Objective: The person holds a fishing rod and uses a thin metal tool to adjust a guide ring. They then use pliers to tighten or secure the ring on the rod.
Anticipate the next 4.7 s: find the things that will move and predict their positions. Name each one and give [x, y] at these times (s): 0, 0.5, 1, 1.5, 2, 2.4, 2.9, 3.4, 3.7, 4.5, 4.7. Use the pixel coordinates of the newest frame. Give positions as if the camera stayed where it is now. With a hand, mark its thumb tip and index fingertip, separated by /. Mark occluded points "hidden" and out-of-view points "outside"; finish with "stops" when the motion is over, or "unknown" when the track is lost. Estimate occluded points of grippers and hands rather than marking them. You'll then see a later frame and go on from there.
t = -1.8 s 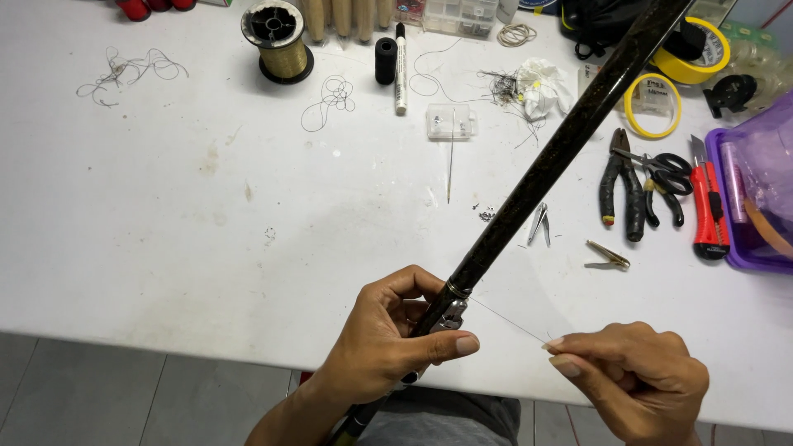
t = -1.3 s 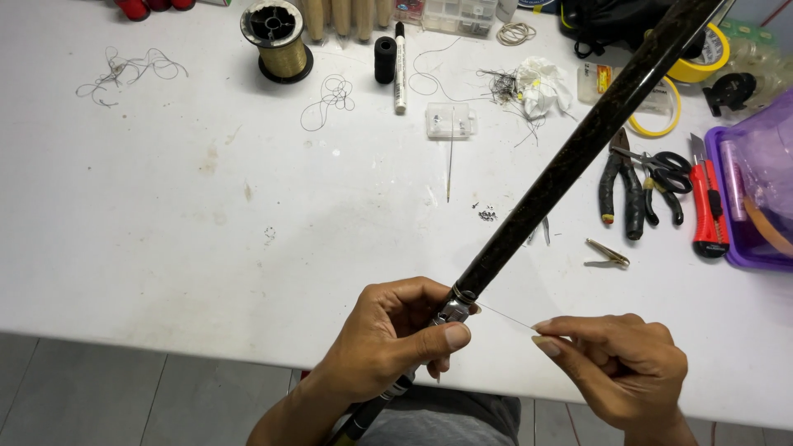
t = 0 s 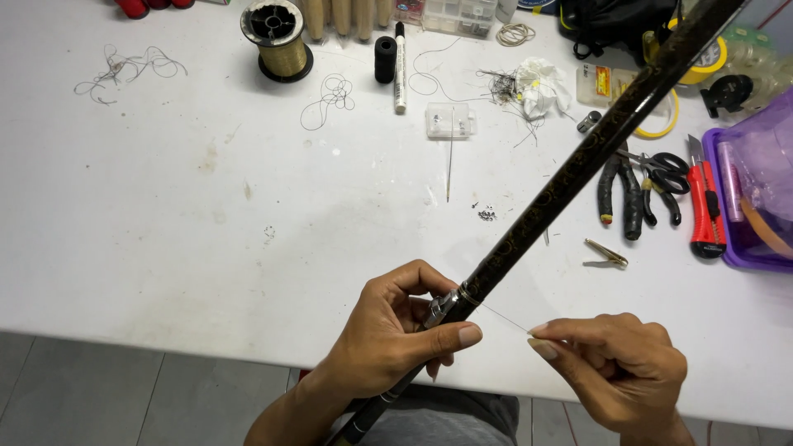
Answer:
dark fishing rod with gold handle: [523, 233] [526, 237] [533, 236] [531, 231] [529, 229] [485, 191] [469, 180] [464, 161] [441, 124] [445, 97] [445, 92]
thin metal needle tool: [450, 162] [450, 162] [450, 162] [450, 162] [450, 162] [450, 162] [450, 162] [450, 162] [450, 162] [475, 123] [482, 132]
thin dark wrapping thread: [506, 317] [505, 318] [505, 313] [502, 311] [487, 302] [485, 279] [473, 282] [459, 258] [441, 235] [416, 196] [417, 194]
left hand: [478, 333]/[454, 306] [478, 336]/[459, 313] [488, 329]/[482, 318] [487, 316]/[481, 323] [481, 298]/[450, 321] [443, 254]/[415, 276] [422, 240]/[387, 253] [410, 209]/[378, 214] [400, 179]/[368, 170] [399, 132]/[372, 134] [401, 125]/[375, 129]
right hand: [535, 341]/[543, 325] [535, 339]/[541, 318] [528, 332]/[532, 316] [526, 326]/[526, 315] [503, 315]/[502, 313] [539, 312]/[520, 315] [583, 316]/[575, 296] [540, 248]/[535, 231] [484, 180]/[491, 185] [478, 139]/[477, 149] [487, 135]/[488, 142]

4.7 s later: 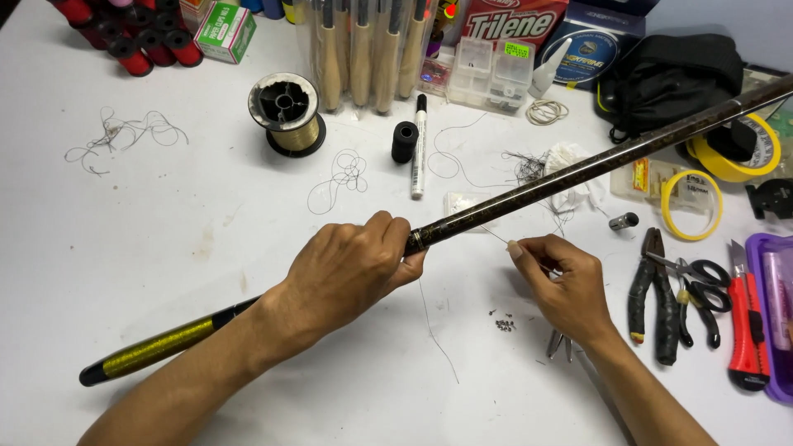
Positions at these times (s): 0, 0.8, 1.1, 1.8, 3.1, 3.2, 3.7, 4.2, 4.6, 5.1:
dark fishing rod with gold handle: [472, 217] [471, 209] [473, 210] [475, 231] [471, 228] [468, 226] [448, 217] [458, 227] [470, 247] [522, 312]
thin metal needle tool: [508, 244] [505, 234] [504, 233] [484, 276] [522, 308] [522, 297] [526, 237] [523, 240] [536, 282] [543, 382]
thin dark wrapping thread: [432, 334] [433, 318] [432, 317] [433, 327] [478, 252] [479, 251] [442, 249] [432, 245] [424, 242] [446, 266]
left hand: [419, 250]/[389, 248] [421, 238]/[390, 235] [423, 242]/[390, 236] [429, 256]/[391, 255] [421, 258]/[382, 252] [419, 257]/[379, 251] [391, 252]/[351, 248] [401, 262]/[362, 255] [419, 276]/[374, 273] [471, 335]/[423, 318]
right hand: [513, 246]/[514, 251] [510, 238]/[510, 242] [508, 235]/[508, 240] [507, 287]/[510, 291] [551, 312]/[550, 313] [548, 300]/[548, 303] [520, 233]/[520, 238] [512, 235]/[513, 239] [557, 290]/[557, 296] [575, 390]/[584, 392]

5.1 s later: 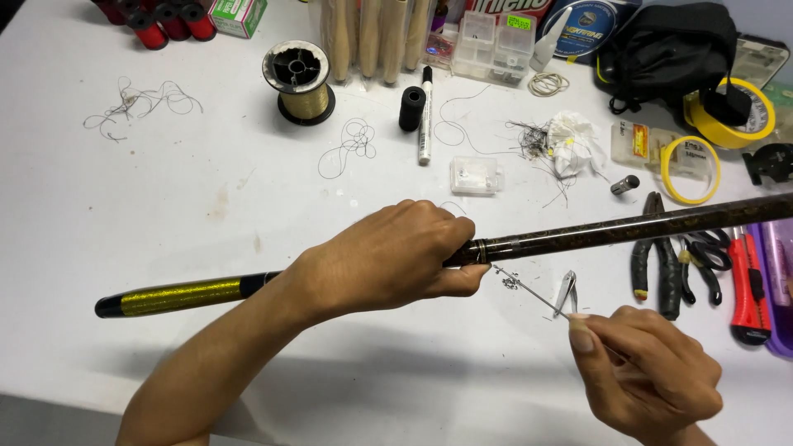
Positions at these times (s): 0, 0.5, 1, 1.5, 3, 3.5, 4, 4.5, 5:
dark fishing rod with gold handle: [528, 245] [534, 249] [534, 247] [520, 227] [507, 170] [488, 155] [499, 154] [545, 184] [511, 230]
thin metal needle tool: [549, 305] [548, 297] [553, 300] [615, 311] [640, 238] [682, 231] [680, 238] [770, 250] [783, 250]
left hand: [479, 270]/[432, 257] [485, 276]/[439, 263] [482, 273]/[437, 262] [469, 256]/[425, 248] [445, 206]/[413, 204] [432, 190]/[396, 190] [446, 194]/[410, 189] [493, 243]/[470, 227] [469, 317]/[464, 312]
right hand: [579, 318]/[588, 319] [578, 313]/[584, 315] [583, 314]/[588, 318] [646, 331]/[648, 335] [624, 251]/[617, 254] [662, 241]/[660, 248] [662, 249]/[659, 255] [747, 264]/[737, 269] [755, 269]/[746, 274]

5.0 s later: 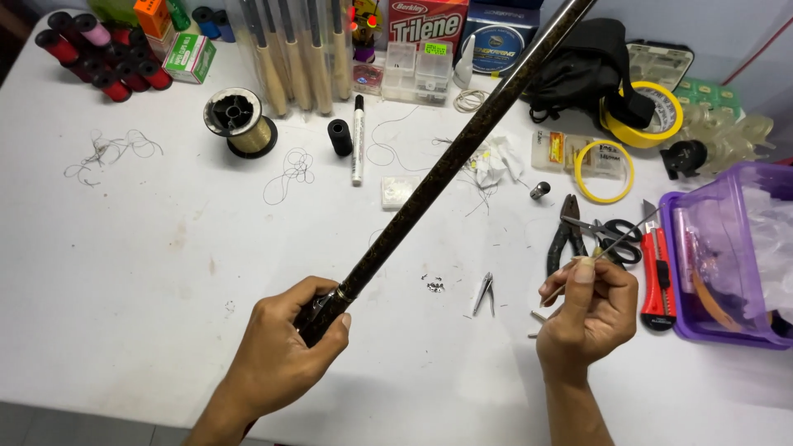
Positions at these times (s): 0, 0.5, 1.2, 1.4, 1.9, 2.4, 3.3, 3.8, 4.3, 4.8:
dark fishing rod with gold handle: [387, 244] [359, 236] [302, 216] [310, 214] [333, 226] [341, 233] [349, 246] [350, 245] [350, 246] [339, 240]
thin metal needle tool: [607, 249] [544, 246] [420, 246] [411, 226] [414, 210] [416, 211] [392, 325] [395, 324] [399, 324] [426, 236]
thin dark wrapping thread: hidden hidden [334, 265] [332, 261] hidden hidden [323, 252] [324, 252] [323, 252] hidden
left hand: [346, 319]/[346, 315] [334, 326]/[327, 308] [303, 288]/[292, 272] [290, 288]/[296, 269] [318, 311]/[309, 277] [328, 319]/[313, 276] [328, 336]/[311, 287] [327, 336]/[310, 287] [328, 337]/[310, 288] [314, 327]/[300, 283]
right hand: [585, 266]/[583, 270] [538, 259]/[536, 263] [430, 258]/[433, 259] [422, 233]/[426, 236] [421, 216]/[425, 221] [422, 216]/[425, 220] [412, 336]/[417, 333] [418, 335]/[422, 334] [421, 336]/[425, 334] [437, 241]/[439, 252]

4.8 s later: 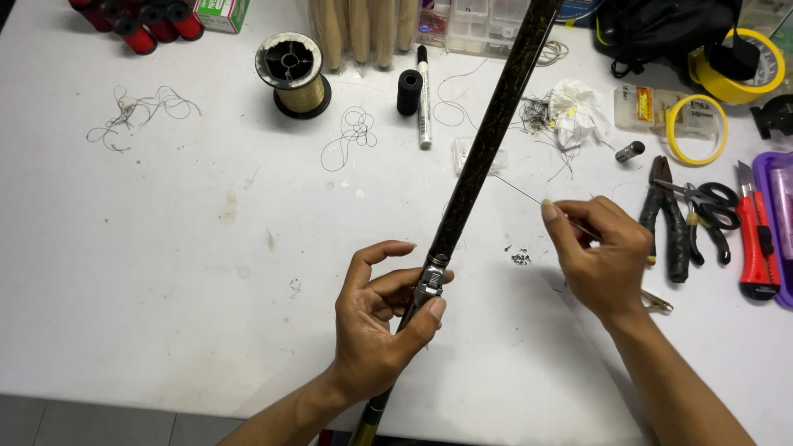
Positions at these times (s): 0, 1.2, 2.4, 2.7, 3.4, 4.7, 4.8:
dark fishing rod with gold handle: [462, 202] [478, 207] [478, 209] [474, 206] [464, 200] [473, 204] [472, 204]
thin metal needle tool: [535, 201] [521, 303] [522, 301] [563, 274] [518, 180] [508, 301] [512, 306]
thin dark wrapping thread: hidden [451, 202] [450, 203] [462, 201] [491, 197] hidden hidden
left hand: [440, 306]/[412, 255] [457, 310]/[420, 256] [456, 314]/[420, 256] [448, 308]/[418, 254] [443, 302]/[410, 251] [455, 306]/[417, 251] [456, 306]/[418, 251]
right hand: [551, 206]/[551, 218] [554, 315]/[559, 316] [554, 314]/[562, 315] [597, 290]/[594, 293] [517, 180]/[520, 191] [534, 311]/[540, 316] [538, 316]/[547, 317]

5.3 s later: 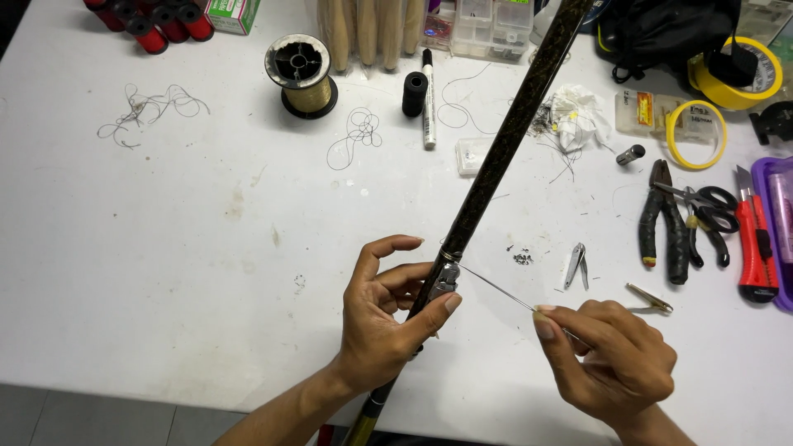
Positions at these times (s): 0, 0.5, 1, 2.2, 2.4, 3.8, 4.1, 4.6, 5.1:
dark fishing rod with gold handle: [477, 199] [468, 195] [466, 193] [512, 196] [530, 198] [558, 198] [551, 198] [554, 195] [522, 198]
thin metal needle tool: [518, 301] [538, 209] [522, 182] [583, 298] [572, 307] [576, 303] [601, 292] [640, 243] [631, 236]
thin dark wrapping thread: hidden [491, 202] [490, 202] hidden hidden [523, 212] [520, 212] [521, 211] hidden
left hand: [455, 300]/[421, 247] [441, 295]/[418, 246] [439, 292]/[418, 246] [478, 292]/[458, 248] [495, 294]/[473, 245] [519, 299]/[493, 246] [511, 289]/[492, 243] [500, 284]/[492, 241] [498, 300]/[467, 291]
right hand: [544, 310]/[552, 313] [553, 216]/[556, 225] [522, 181]/[524, 191] [612, 311]/[616, 311] [603, 320]/[613, 319] [605, 315]/[613, 316] [631, 312]/[639, 311] [659, 263]/[647, 267] [648, 254]/[635, 262]

